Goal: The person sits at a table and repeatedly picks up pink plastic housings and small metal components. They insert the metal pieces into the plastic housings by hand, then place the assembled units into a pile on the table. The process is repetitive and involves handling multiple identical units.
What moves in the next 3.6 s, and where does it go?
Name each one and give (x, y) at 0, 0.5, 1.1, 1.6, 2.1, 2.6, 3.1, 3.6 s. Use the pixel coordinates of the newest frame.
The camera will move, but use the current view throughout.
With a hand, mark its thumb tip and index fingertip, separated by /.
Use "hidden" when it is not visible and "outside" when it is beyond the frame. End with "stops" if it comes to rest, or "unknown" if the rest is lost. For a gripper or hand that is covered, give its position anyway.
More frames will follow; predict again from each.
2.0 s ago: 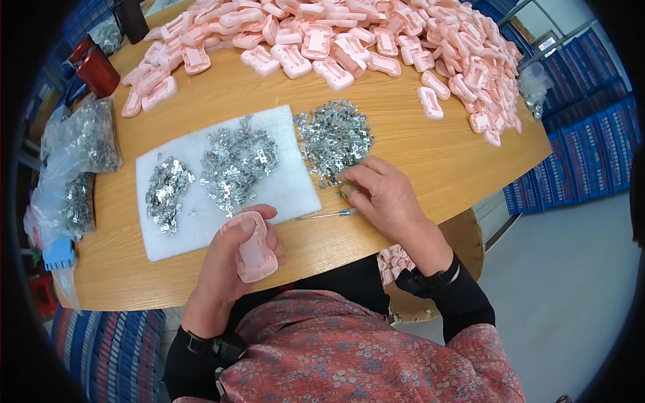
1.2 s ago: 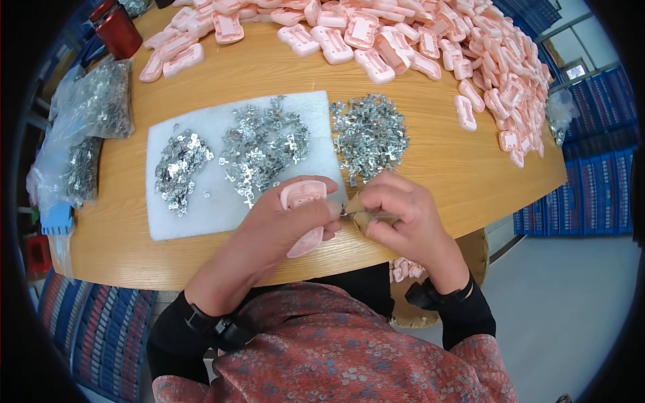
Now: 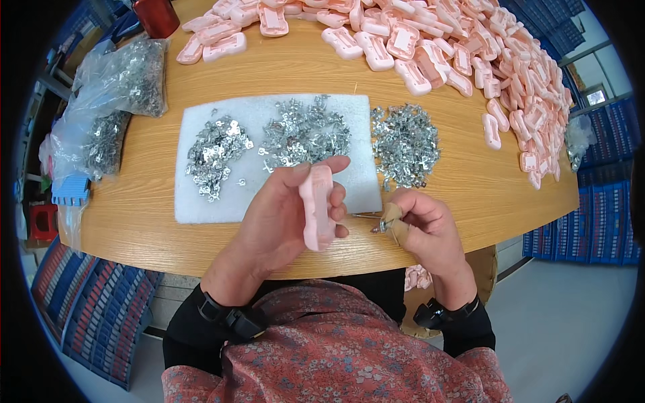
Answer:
pink plastic housing: (317, 208) (335, 204) (343, 212) (332, 213) (318, 193) (340, 216) (335, 223) (338, 223)
small metal contact: (381, 226) (369, 238) (368, 232) (374, 215) (368, 223) (359, 244) (380, 228) (367, 213)
left hand: (304, 159)/(347, 163) (315, 162)/(344, 168) (342, 184)/(363, 171) (316, 164)/(350, 164) (298, 147)/(342, 149) (320, 180)/(342, 165) (337, 202)/(358, 184) (341, 203)/(359, 185)
right hand: (385, 230)/(386, 222) (374, 240)/(368, 232) (374, 230)/(371, 226) (382, 218)/(382, 210) (375, 227)/(373, 222) (369, 243)/(361, 233) (389, 232)/(384, 223) (381, 221)/(386, 205)

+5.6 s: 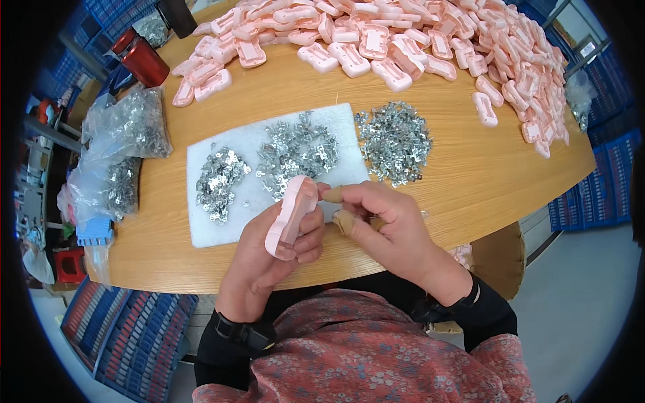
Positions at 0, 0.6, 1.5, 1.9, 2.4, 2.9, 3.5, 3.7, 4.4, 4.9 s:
pink plastic housing: (291, 217) (295, 215) (359, 234) (305, 271) (218, 245) (214, 232) (247, 213) (254, 215) (279, 225) (284, 223)
small metal contact: hidden hidden hidden hidden (250, 202) (263, 211) (282, 223) (286, 223) (285, 207) hidden
left hand: (289, 194)/(325, 189) (297, 189)/(325, 183) (342, 239)/(344, 194) (288, 263)/(300, 211) (197, 240)/(233, 215) (218, 242)/(230, 204) (268, 218)/(266, 184) (269, 215)/(271, 183) (251, 204)/(287, 188) (257, 201)/(290, 189)
right hand: (346, 219)/(334, 197) (325, 238)/(313, 208) (379, 248)/(357, 230) (312, 289)/(288, 261) (261, 205)/(257, 198) (275, 210)/(267, 201) (295, 225)/(297, 216) (294, 227)/(297, 219) (302, 219)/(300, 202) (316, 215)/(295, 194)

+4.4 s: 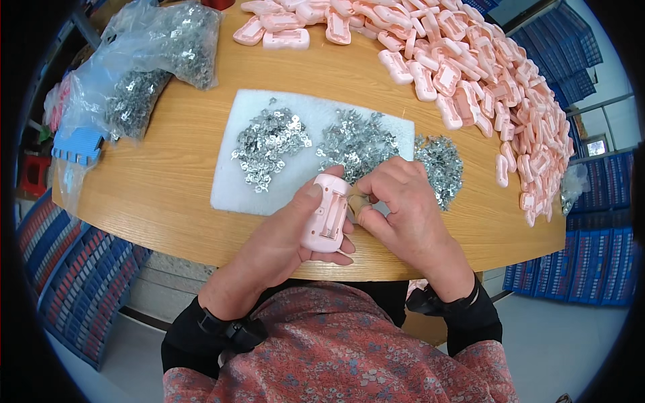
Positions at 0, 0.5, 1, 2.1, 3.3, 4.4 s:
pink plastic housing: (326, 213) (329, 211) (341, 231) (306, 223) (301, 228) (276, 236)
left hand: (314, 182)/(340, 177) (315, 180)/(340, 179) (339, 218)/(344, 184) (309, 194)/(336, 200) (309, 209)/(337, 197) (275, 221)/(297, 193)
right hand: (358, 215)/(366, 199) (371, 215)/(364, 188) (364, 208)/(356, 202) (353, 224)/(352, 207) (384, 209)/(381, 192) (388, 204)/(386, 191)

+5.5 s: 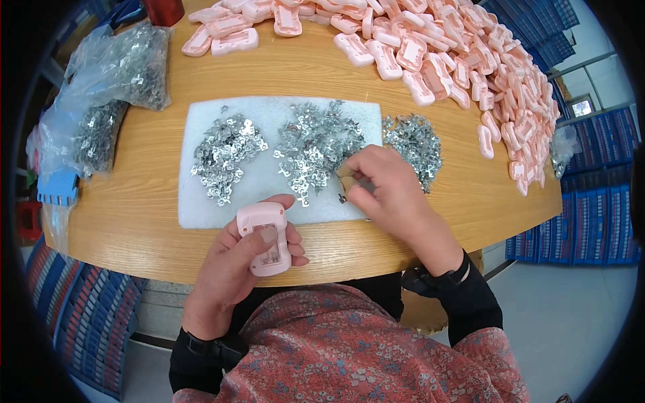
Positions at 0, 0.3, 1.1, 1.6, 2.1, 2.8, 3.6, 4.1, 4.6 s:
pink plastic housing: (265, 238) (284, 226) (277, 223) (273, 229) (287, 214) (311, 229) (317, 238) (329, 244) (304, 237)
small metal contact: (342, 198) (342, 198) (342, 198) (324, 196) (328, 206) (336, 215) (329, 218) hidden hidden
left hand: (272, 229)/(288, 200) (302, 220)/(309, 191) (294, 210)/(296, 185) (287, 218)/(292, 194) (314, 213)/(310, 183) (287, 187)/(329, 189) (296, 194)/(335, 199) (308, 212)/(320, 189) (310, 214)/(332, 203)
right hand: (351, 185)/(347, 175) (364, 174)/(357, 168) (417, 171)/(417, 162) (335, 197)/(326, 189) (346, 208)/(343, 196) (350, 217)/(347, 205) (340, 215)/(341, 200) (337, 213)/(328, 207) (351, 212)/(345, 196)

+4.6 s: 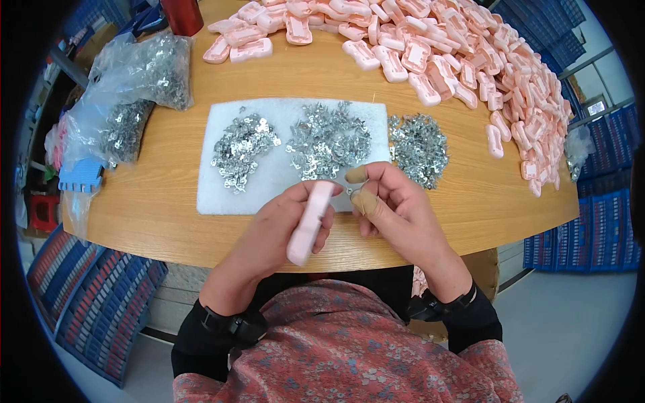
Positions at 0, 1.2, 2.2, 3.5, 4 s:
pink plastic housing: (310, 223) (407, 264) hidden hidden hidden
pink plastic housing: (390, 63) (390, 63) (391, 64) (413, 255) (340, 250)
left hand: (316, 200)/(339, 192) (403, 248)/(407, 225) (392, 80)/(381, 38) (434, 251)/(424, 222) (351, 221)/(373, 224)
right hand: (354, 198)/(349, 185) (435, 253)/(421, 237) (514, 248)/(509, 254) (431, 255)/(426, 234) (384, 179)/(383, 167)

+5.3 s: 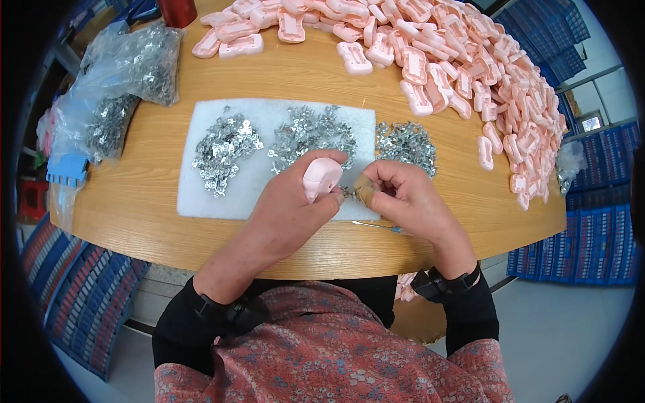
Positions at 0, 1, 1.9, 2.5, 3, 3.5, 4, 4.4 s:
pink plastic housing: (321, 180) (315, 199) (321, 224) (326, 228) (331, 231) (334, 232) stops
small metal contact: (350, 192) (349, 202) (348, 239) (344, 211) (341, 212) (342, 218) hidden hidden
left hand: (339, 196)/(340, 163) (340, 202)/(339, 167) (319, 193)/(337, 183) (324, 203)/(346, 186) (327, 207)/(346, 193) (330, 214)/(345, 191) (333, 218)/(346, 199) (325, 215)/(340, 191)
right hand: (363, 194)/(363, 193) (357, 209)/(354, 207) (358, 241)/(356, 238) (359, 223)/(362, 212) (354, 223)/(360, 210) (351, 223)/(352, 204) (348, 222)/(348, 209) (355, 216)/(348, 206)

